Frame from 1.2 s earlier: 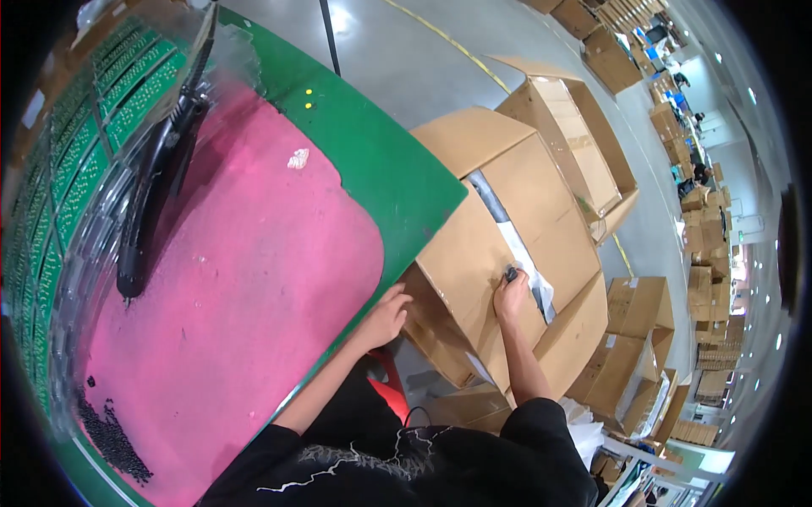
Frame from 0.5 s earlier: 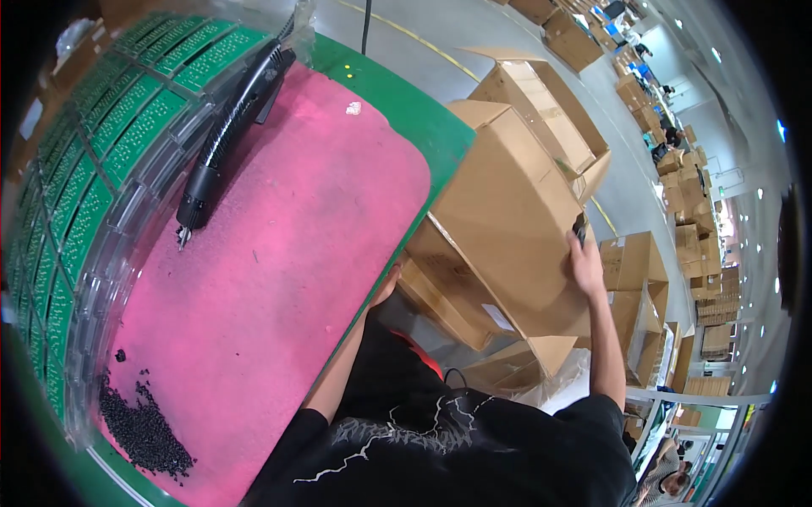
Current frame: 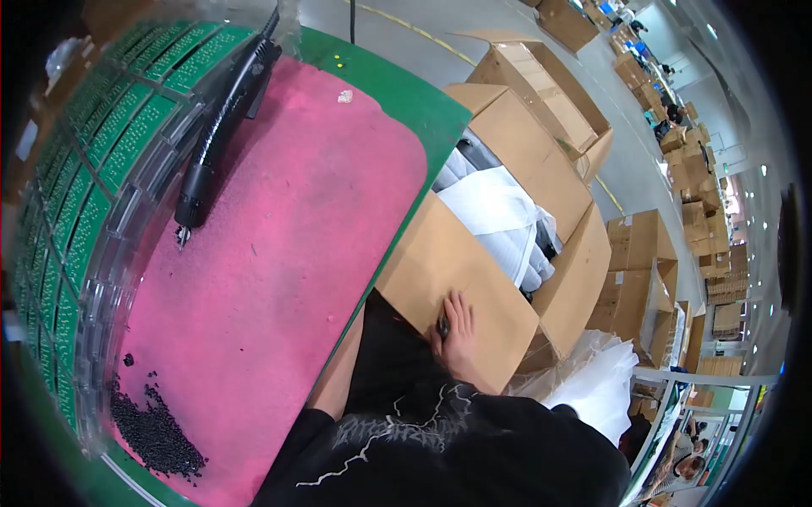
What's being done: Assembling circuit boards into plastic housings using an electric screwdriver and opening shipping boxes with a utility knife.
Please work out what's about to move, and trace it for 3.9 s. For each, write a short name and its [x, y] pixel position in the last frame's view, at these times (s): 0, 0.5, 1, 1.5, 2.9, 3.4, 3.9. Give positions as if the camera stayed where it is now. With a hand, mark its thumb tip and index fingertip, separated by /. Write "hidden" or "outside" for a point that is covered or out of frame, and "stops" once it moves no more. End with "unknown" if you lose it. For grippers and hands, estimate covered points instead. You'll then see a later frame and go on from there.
small dark utility knife: [443, 324] [434, 304] [427, 302] [487, 261] hidden [690, 224] [469, 287]
left hand: [369, 250]/[376, 245] [331, 246]/[337, 238] [334, 247]/[335, 240] [357, 237]/[364, 234] [364, 232]/[373, 234] [365, 234]/[375, 235] [480, 314]/[486, 302]
right hand: [436, 327]/[451, 297] [436, 309]/[442, 279] [422, 311]/[430, 295] [481, 269]/[487, 257] [585, 271]/[580, 267] [681, 211]/[676, 200] [469, 292]/[474, 328]

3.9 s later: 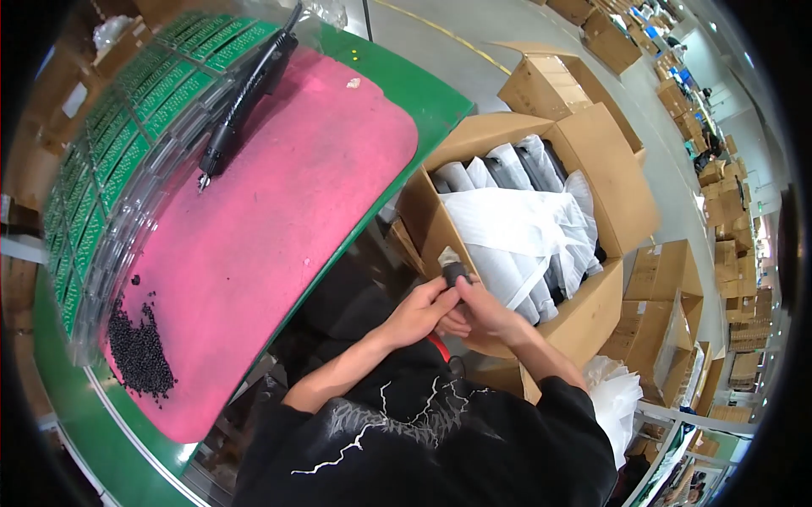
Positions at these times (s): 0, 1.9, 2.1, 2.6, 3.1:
small dark utility knife: [453, 270] [137, 428] stops
white foam wrapping sheet: [514, 232] [531, 264] [522, 276] [500, 229] [607, 325]
curved black plastic housing: hidden hidden hidden [641, 136] [554, 172]
left hand: [462, 299]/[475, 292] [243, 442]/[198, 422] [373, 368]/[372, 356] [416, 321]/[426, 317] [438, 319]/[430, 280]
right hand: [454, 276]/[458, 315] [516, 214]/[513, 199] [486, 245]/[490, 231] [671, 159]/[668, 167] unknown

